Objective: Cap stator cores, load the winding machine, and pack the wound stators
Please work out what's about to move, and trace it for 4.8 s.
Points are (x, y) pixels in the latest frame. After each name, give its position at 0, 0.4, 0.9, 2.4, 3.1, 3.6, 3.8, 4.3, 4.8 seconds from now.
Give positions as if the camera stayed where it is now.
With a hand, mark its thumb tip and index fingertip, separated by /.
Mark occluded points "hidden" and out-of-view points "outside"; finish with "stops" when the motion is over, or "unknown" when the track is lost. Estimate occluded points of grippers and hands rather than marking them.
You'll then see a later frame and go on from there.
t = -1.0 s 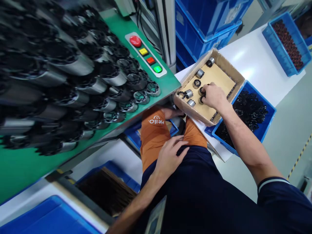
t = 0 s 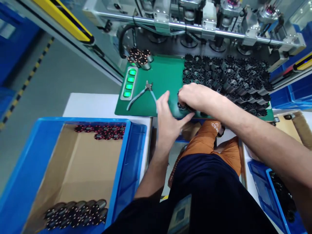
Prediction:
bunch of capped stator cores: (228, 117) (191, 99) (190, 95) hidden hidden hidden hidden (191, 95) (191, 95)
bunch of capped stator cores: hidden hidden hidden (266, 131) (266, 132) (268, 132) (266, 132) (262, 129) (281, 142)
left hand: (194, 116)/(170, 92) (199, 108)/(183, 85) (195, 106)/(179, 82) (259, 125)/(256, 124) (256, 130)/(265, 123) (258, 137)/(263, 122) (260, 139)/(266, 126) (228, 163)/(232, 155) (198, 138)/(198, 134)

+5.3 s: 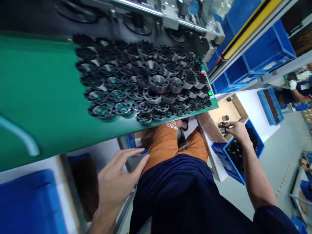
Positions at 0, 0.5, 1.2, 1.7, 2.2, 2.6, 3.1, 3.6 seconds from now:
bunch of capped stator cores: (224, 127) (226, 127) (225, 128) (191, 145) (115, 128) (116, 123) hidden hidden
left hand: (145, 153)/(144, 152) (180, 151)/(179, 145) (187, 158)/(187, 149) (152, 166)/(128, 142) (136, 123)/(89, 107) (135, 125)/(91, 100) (219, 131)/(220, 124) (223, 119)/(223, 117)
right hand: (223, 127)/(225, 125) (231, 127)/(230, 125) (227, 129)/(222, 129) (202, 143)/(198, 146) (102, 126)/(117, 131) (205, 140)/(202, 138) (228, 121)/(227, 117) (226, 105)/(226, 99)

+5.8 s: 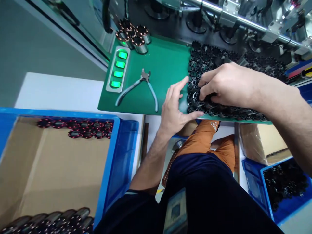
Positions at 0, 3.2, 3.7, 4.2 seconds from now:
cardboard divider sheet: (272, 140) hidden hidden (184, 127)

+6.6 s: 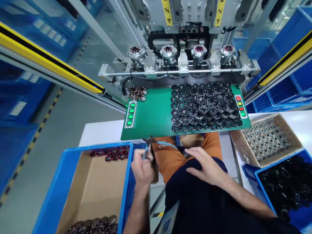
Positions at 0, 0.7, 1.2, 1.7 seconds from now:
blue-handled cutting pliers: (147, 149) (259, 143) (276, 125) (273, 123)
left hand: (149, 155)/(149, 157) (184, 157)/(184, 151) (137, 102)/(153, 93) (160, 94)/(170, 87)
right hand: (187, 171)/(183, 152) (244, 143)/(246, 138) (267, 115)/(267, 111) (261, 122)/(265, 119)

